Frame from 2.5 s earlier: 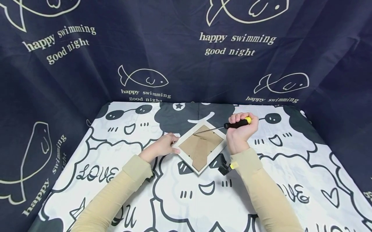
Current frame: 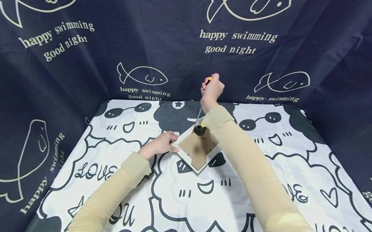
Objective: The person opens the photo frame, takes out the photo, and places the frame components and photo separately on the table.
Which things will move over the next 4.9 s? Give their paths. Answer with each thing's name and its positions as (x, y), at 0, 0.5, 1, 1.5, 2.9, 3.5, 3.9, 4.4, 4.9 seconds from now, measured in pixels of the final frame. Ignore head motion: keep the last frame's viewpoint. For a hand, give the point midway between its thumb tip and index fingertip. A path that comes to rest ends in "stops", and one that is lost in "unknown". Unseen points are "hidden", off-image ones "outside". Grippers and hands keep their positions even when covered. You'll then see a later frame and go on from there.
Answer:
black and yellow screwdriver: (203, 99) (202, 98) (205, 99) (214, 108) (230, 106) (232, 118) (231, 120) stops
left hand: (183, 145) (183, 145) (183, 147) (183, 146) (177, 155) (179, 160) (187, 166) (199, 168) (205, 172)
right hand: (213, 78) (209, 77) (214, 79) (228, 91) (219, 108) (210, 115) (207, 118) stops

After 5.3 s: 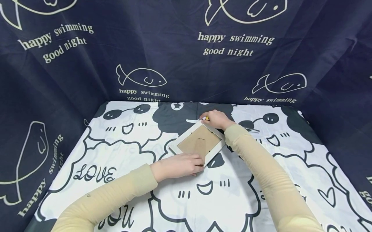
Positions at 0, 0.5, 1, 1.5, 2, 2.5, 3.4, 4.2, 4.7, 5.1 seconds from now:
black and yellow screwdriver: (228, 123) (230, 124) (233, 125) (235, 126) (235, 127) (236, 128) (238, 131) (241, 134) (242, 135) (243, 137)
left hand: (204, 173) (202, 171) (200, 169) (195, 166) (191, 164) (191, 165) (184, 161) (182, 156) (181, 153) (181, 152)
right hand: (204, 120) (207, 120) (211, 121) (215, 122) (219, 124) (219, 124) (223, 128) (228, 133) (230, 136) (231, 138)

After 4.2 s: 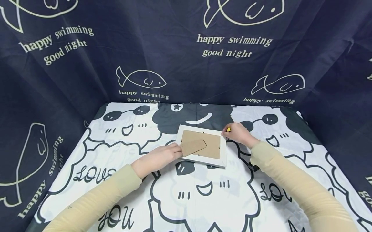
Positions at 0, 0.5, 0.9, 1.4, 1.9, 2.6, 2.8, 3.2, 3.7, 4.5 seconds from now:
black and yellow screwdriver: (240, 135) (242, 136) (242, 137) (243, 139) (243, 140) (243, 140) (243, 140) (243, 140) (245, 138) (259, 116)
left hand: (182, 157) (181, 154) (180, 152) (180, 151) (179, 150) (179, 146) (178, 146) (178, 145) (182, 146) (179, 138)
right hand: (227, 134) (229, 136) (230, 139) (231, 141) (232, 142) (232, 144) (233, 144) (233, 144) (233, 138) (271, 98)

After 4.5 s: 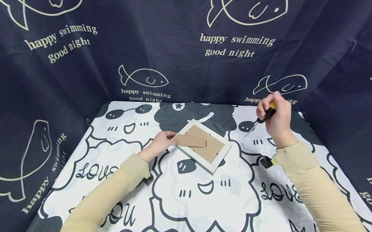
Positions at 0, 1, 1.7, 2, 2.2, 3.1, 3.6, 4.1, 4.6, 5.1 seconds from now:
black and yellow screwdriver: (261, 119) (245, 128) (230, 130) (228, 130) (228, 130) (226, 134) (225, 126) (221, 118) (214, 111) (209, 106)
right hand: (274, 101) (272, 121) (255, 124) (251, 124) (250, 125) (250, 131) (247, 120) (241, 107) (232, 96) (223, 89)

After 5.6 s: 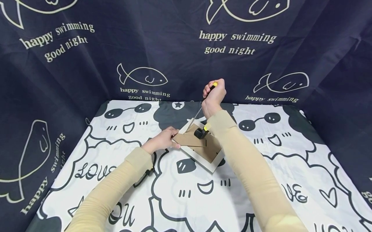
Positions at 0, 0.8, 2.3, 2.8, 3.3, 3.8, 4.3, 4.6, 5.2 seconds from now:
black and yellow screwdriver: (205, 102) (216, 113) (205, 107) (198, 100) (192, 96) (188, 96) (194, 99) (200, 107) (225, 106)
right hand: (216, 83) (235, 99) (218, 91) (206, 81) (197, 76) (191, 76) (200, 81) (209, 89) (238, 91)

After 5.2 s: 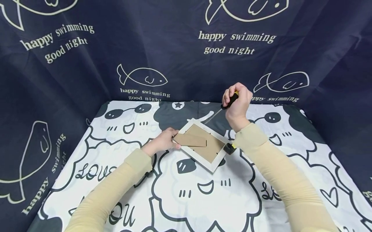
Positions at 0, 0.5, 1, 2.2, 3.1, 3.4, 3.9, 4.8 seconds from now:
black and yellow screwdriver: (224, 106) (233, 99) (228, 111) (220, 120) (219, 120) (222, 120) (227, 121) (230, 126)
left hand: (183, 138) (184, 138) (214, 163) (224, 172) (220, 172) (221, 172) (220, 173) (216, 176)
right hand: (237, 91) (224, 96) (208, 114) (194, 123) (195, 123) (197, 123) (201, 123) (209, 124)

